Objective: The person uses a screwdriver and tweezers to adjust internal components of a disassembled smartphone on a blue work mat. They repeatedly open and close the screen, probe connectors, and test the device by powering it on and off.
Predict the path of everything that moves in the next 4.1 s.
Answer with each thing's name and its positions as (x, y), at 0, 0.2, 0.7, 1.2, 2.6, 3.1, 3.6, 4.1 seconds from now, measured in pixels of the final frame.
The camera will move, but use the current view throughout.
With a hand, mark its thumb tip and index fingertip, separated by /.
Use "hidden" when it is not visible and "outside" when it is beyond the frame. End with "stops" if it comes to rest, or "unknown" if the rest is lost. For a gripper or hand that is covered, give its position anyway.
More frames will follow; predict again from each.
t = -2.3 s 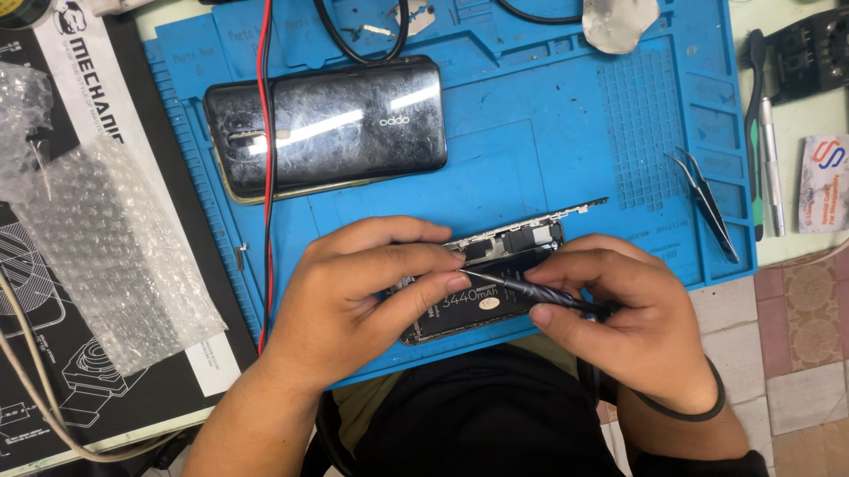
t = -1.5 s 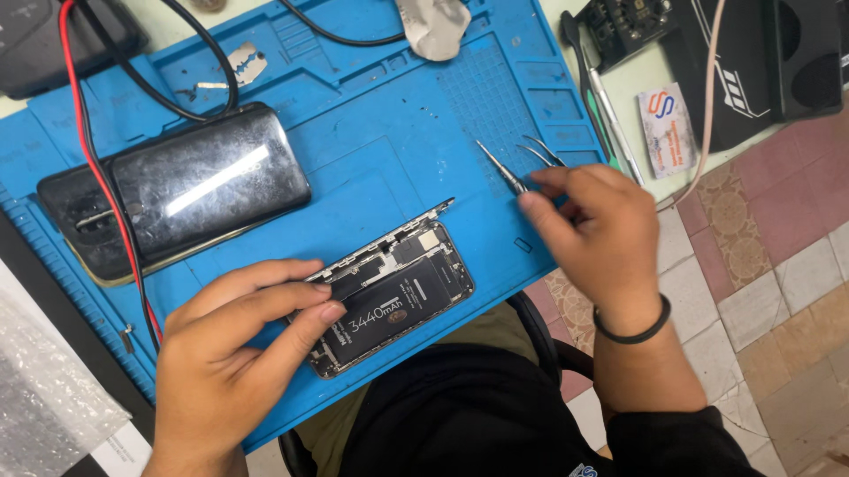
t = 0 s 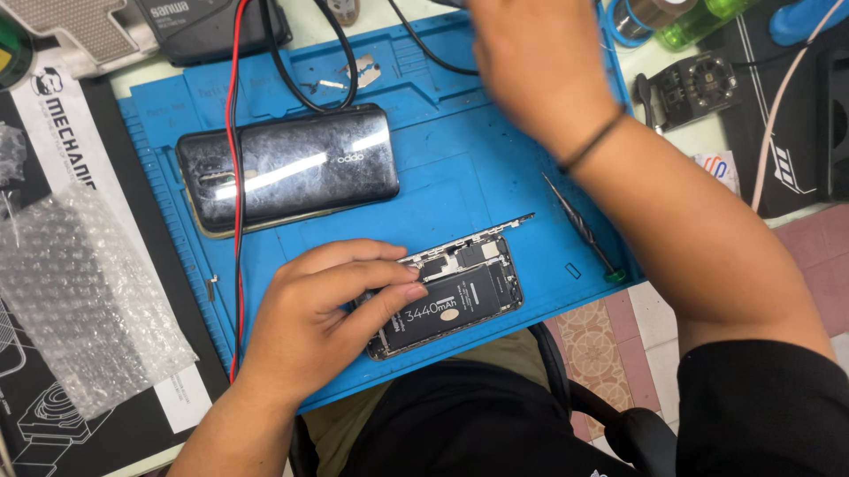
opened smartphone with exposed battery: (444, 294) (441, 293) (436, 289) (432, 286) (435, 283) (435, 284) (430, 281) (419, 278)
precision screwdriver with black cap: hidden (560, 57) (501, 270) (495, 269) (498, 265) (498, 267) (535, 271) (426, 281)
left hand: (415, 295)/(412, 272) (416, 295)/(413, 275) (410, 294)/(406, 276) (407, 293)/(406, 276) (413, 290)/(412, 273) (414, 291)/(411, 274) (395, 267)/(399, 231) (402, 246)/(407, 223)
right hand: (507, 31)/(497, 12) (599, 103)/(599, 88) (529, 282)/(532, 251) (521, 283)/(523, 253) (523, 275)/(525, 247) (520, 278)/(523, 251) (577, 284)/(564, 252) (475, 294)/(451, 281)

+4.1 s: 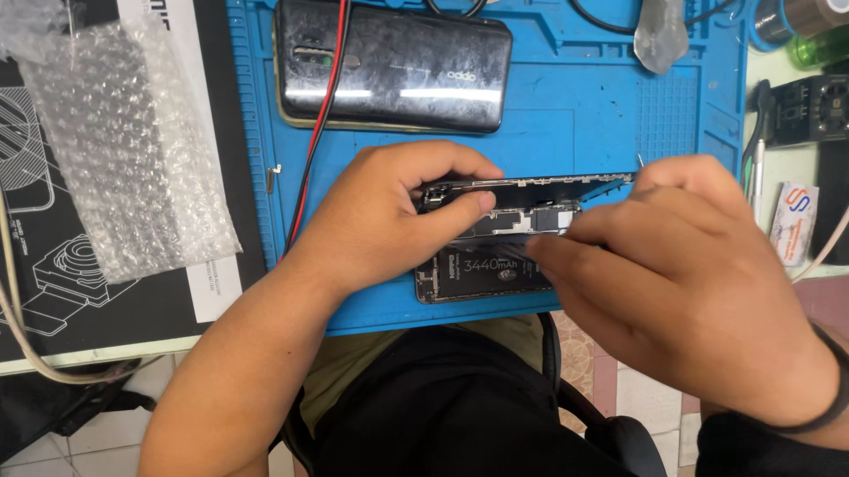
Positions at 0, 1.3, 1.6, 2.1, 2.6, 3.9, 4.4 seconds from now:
opened smartphone with exposed battery: (496, 242) (454, 261) (443, 268) (441, 267) (443, 269) (500, 244) (504, 257)
precision screwdriver with black cap: (511, 246) hidden hidden hidden hidden (513, 381) (612, 415)
left hand: (490, 205)/(497, 182) (493, 208)/(505, 185) (490, 214)/(501, 187) (492, 211)/(501, 187) (492, 210)/(500, 188) (494, 211)/(505, 187) (485, 221)/(489, 197)
right hand: (559, 273)/(543, 253) (525, 258)/(517, 263) (518, 234)/(532, 252) (501, 231)/(531, 257) (514, 238)/(531, 262) (508, 338)/(450, 255) (654, 404)/(621, 385)

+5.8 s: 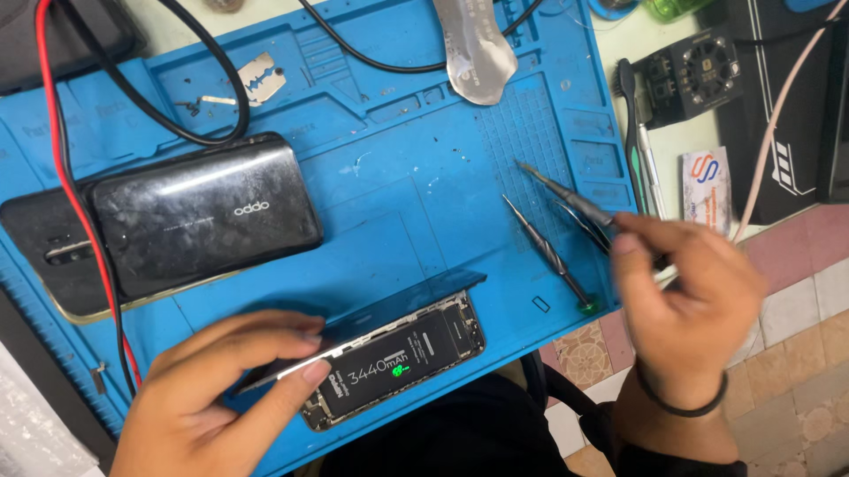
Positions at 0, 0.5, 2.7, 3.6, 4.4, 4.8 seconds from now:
precision screwdriver with black cap: (590, 212) (569, 217) (577, 274) (547, 190) (562, 211) (564, 212)
right hand: (625, 237)/(631, 228) (569, 259)/(594, 254) (493, 174)/(466, 145) (545, 241)/(560, 214) (561, 247)/(579, 221) (579, 235)/(586, 212)

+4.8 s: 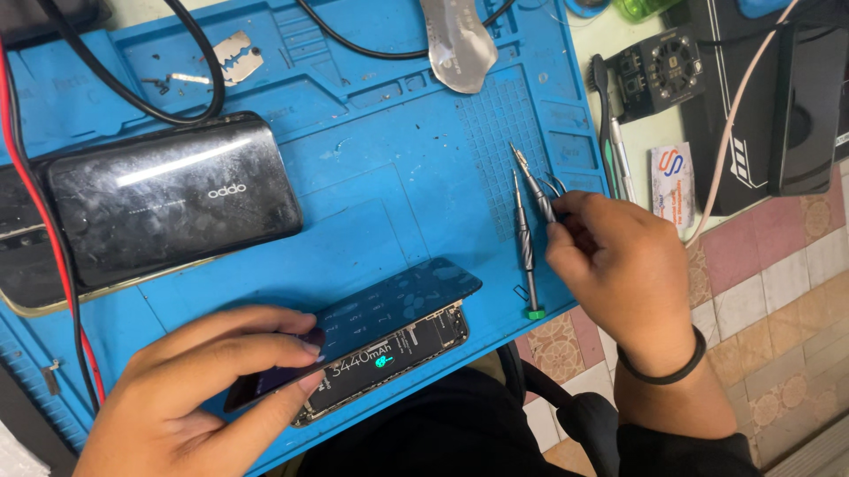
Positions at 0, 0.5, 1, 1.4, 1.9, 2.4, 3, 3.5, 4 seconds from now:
opened smartphone with exposed battery: (370, 344) (371, 347) (368, 346) (362, 352) (351, 364) (342, 365) (340, 370) (343, 363) (341, 363)
precision screwdriver with black cap: (543, 201) (578, 214) (542, 286) (467, 314) (396, 339) (343, 355) (332, 363) (334, 361) (326, 366)
left hand: (308, 393)/(310, 356) (306, 385)/(306, 350) (297, 367)/(295, 333) (299, 365)/(305, 337) (319, 387)/(312, 356) (311, 375)/(309, 341) (307, 376)/(304, 358) stops
right hand: (556, 225)/(563, 203) (610, 228)/(588, 212) (575, 297)/(541, 291) (507, 322)/(455, 311) (440, 355)/(411, 328) (369, 382)/(375, 334) (358, 377)/(374, 342) (359, 375)/(368, 336) (352, 375)/(365, 341)

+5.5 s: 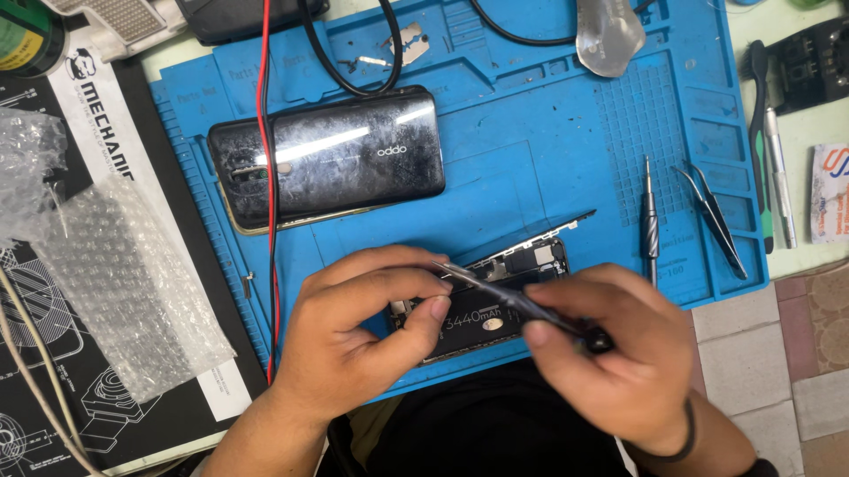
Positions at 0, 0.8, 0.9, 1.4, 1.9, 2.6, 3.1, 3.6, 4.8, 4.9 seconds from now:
opened smartphone with exposed battery: (483, 301) (484, 297) (484, 296) (486, 298) (489, 298) (472, 308) (456, 313) (447, 317) (457, 316) (459, 315)
precision screwdriver with black cap: (521, 305) (538, 313) (538, 313) (545, 314) (545, 312) (592, 336) (534, 336) (513, 304) (660, 289) (657, 289)
left hand: (442, 306)/(441, 290) (449, 318)/(444, 285) (452, 319)/(444, 286) (454, 314)/(446, 292) (450, 319)/(451, 295) (442, 294)/(444, 263) (454, 284)/(462, 254) (449, 281)/(465, 252) stops
right hand: (529, 325)/(546, 289) (552, 331)/(557, 299) (552, 331)/(557, 298) (560, 330)/(561, 297) (564, 325)/(553, 291) (613, 362)/(612, 343) (575, 355)/(565, 335) (565, 326)/(536, 305) (700, 291)/(707, 261) (704, 296)/(712, 263)

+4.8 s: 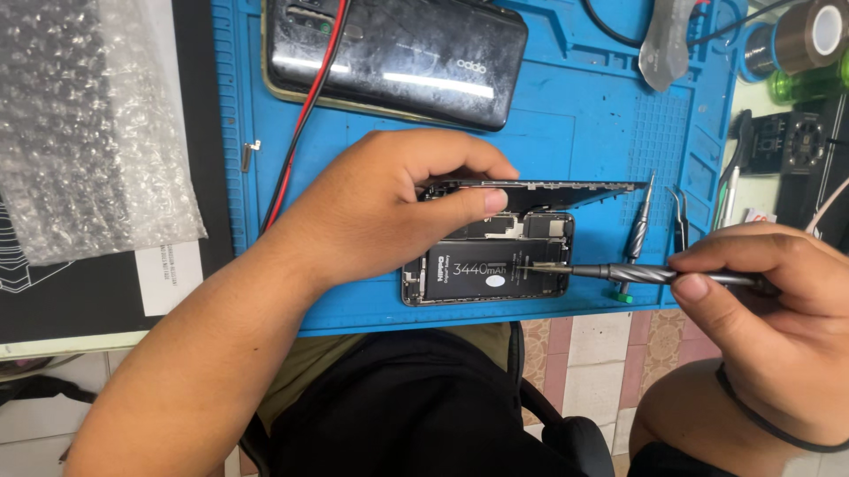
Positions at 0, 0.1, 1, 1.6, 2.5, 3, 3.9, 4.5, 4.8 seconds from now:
precision screwdriver with black cap: (645, 274) (644, 273) (697, 278) (650, 280) (598, 293) (597, 251) (600, 246) (596, 247) (557, 234)
left hand: (502, 206)/(515, 184) (500, 206)/(513, 182) (490, 209)/(499, 183) (479, 180)/(487, 160) (485, 182)/(494, 156) (489, 180)/(513, 128) (505, 223)/(507, 196) (512, 211)/(513, 188) (516, 177)/(523, 192)
right hand: (679, 280)/(692, 257) (683, 284)/(698, 258) (724, 303)/(741, 271) (674, 299)/(686, 301) (616, 311)/(634, 311) (626, 262)/(637, 262) (638, 259)/(646, 256) (624, 256)/(633, 252) (591, 244)/(609, 242)

